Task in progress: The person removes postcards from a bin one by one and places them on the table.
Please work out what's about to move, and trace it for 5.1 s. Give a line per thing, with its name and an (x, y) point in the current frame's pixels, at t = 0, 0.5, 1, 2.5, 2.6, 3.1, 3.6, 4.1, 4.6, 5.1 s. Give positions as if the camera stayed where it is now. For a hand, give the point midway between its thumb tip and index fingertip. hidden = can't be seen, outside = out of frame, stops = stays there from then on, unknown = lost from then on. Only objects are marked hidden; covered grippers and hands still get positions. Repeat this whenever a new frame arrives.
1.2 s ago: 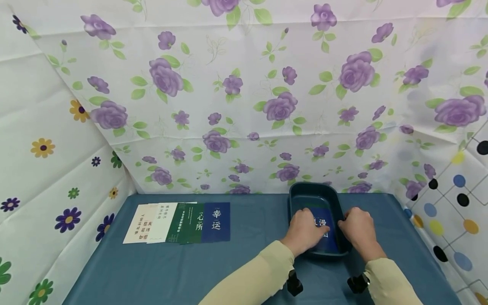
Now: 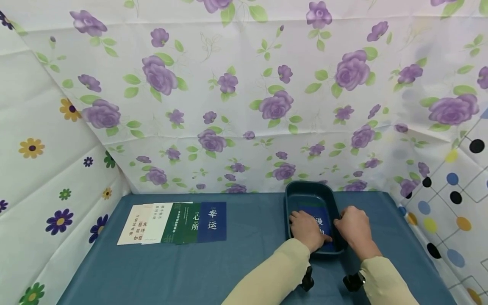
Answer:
blue postcard reading 浪漫自由: (317, 227) (318, 228) (317, 228) (319, 219) (318, 218) (307, 204) (286, 192) (259, 188) (234, 197) (225, 207)
left hand: (310, 223) (310, 222) (309, 221) (311, 215) (310, 213) (296, 199) (275, 190) (249, 187) (223, 195) (213, 205)

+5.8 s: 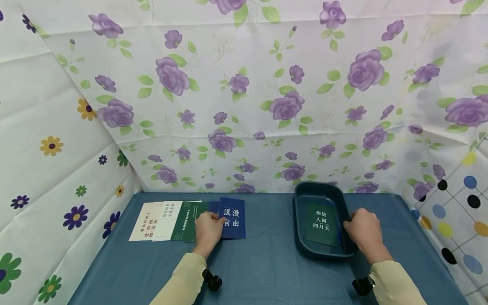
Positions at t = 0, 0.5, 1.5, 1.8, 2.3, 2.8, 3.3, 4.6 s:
left hand: (221, 216) (221, 222) (221, 221) (221, 222) (220, 223) (225, 216) (260, 196) (321, 221)

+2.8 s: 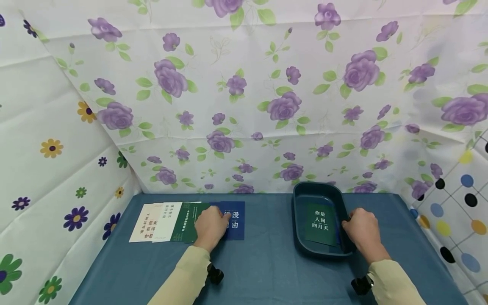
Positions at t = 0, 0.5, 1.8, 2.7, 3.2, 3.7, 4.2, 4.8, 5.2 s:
left hand: (224, 216) (259, 197) (319, 220) (316, 226) (317, 232) (313, 224) (314, 222) stops

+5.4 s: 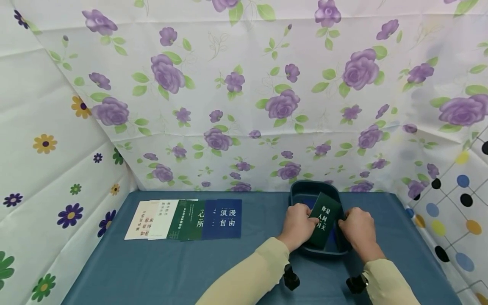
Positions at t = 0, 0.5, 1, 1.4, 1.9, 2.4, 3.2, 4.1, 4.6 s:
green postcard reading 你是人间四月天: (323, 219) (320, 213) (304, 203) (275, 193) (246, 190) (236, 200) (235, 213) stops
left hand: (307, 216) (303, 210) (290, 198) (262, 191) (235, 189) (226, 197) (225, 209) (224, 214) (226, 215)

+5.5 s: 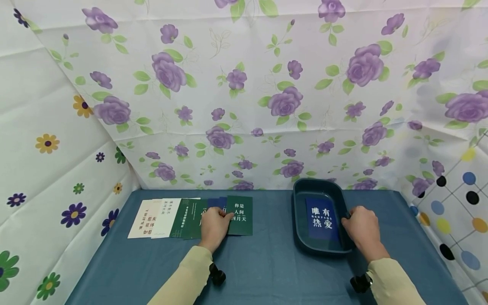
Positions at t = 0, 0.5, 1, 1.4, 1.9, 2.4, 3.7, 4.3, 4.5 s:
left hand: (229, 215) (226, 213) (245, 202) (278, 193) (316, 208) (322, 219) (311, 213) (318, 219) (319, 218)

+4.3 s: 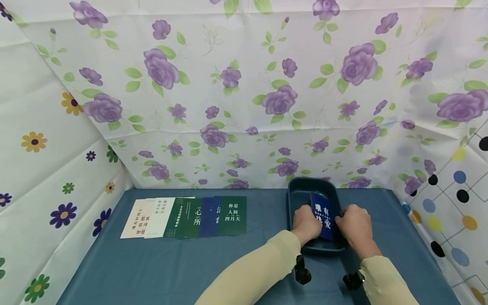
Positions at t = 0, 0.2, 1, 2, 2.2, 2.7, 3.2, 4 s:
blue postcard reading 唯有热爱: (322, 217) (323, 218) (318, 205) (271, 192) (263, 192) (248, 198) (247, 209) hidden
left hand: (312, 217) (313, 217) (306, 207) (259, 197) (252, 197) (239, 204) (236, 211) unknown

